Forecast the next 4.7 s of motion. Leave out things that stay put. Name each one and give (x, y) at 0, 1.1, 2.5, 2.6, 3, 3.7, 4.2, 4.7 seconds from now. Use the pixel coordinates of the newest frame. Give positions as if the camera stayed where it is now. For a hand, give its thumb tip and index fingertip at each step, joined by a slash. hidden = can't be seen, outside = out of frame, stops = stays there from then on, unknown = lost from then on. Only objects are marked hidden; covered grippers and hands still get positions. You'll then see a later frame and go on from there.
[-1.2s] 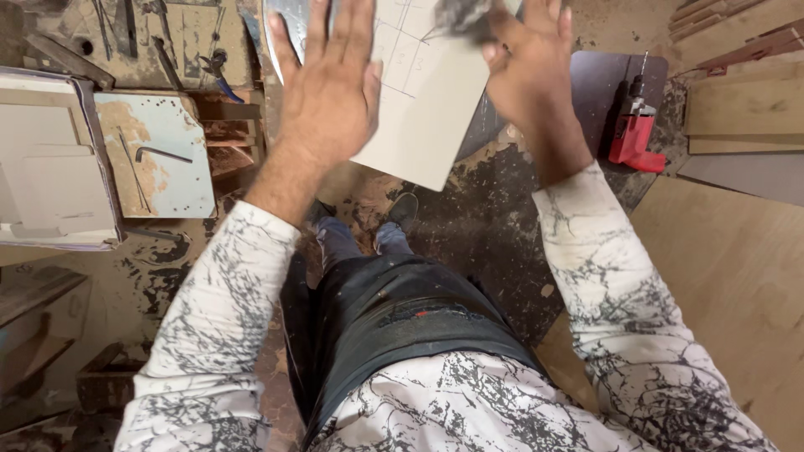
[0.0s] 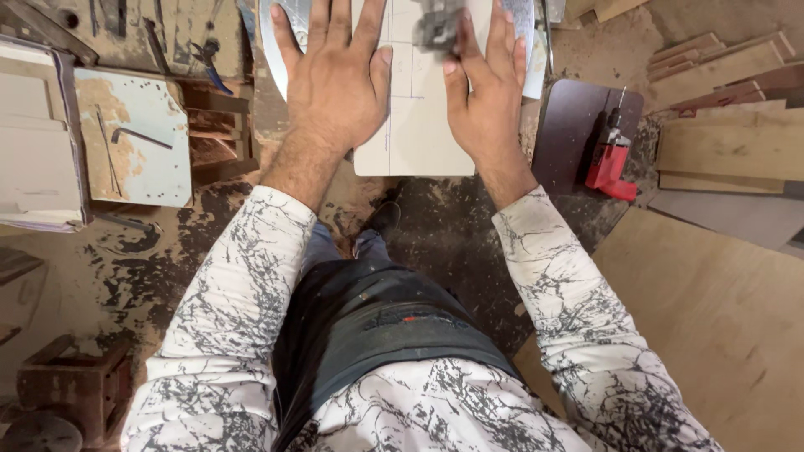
right hand: (449, 64)/(460, 26) (452, 63)/(459, 26) (454, 64)/(456, 38) (459, 67)/(465, 21) (458, 67)/(462, 32) (462, 71)/(461, 45) (469, 69)/(468, 8) (468, 60)/outside

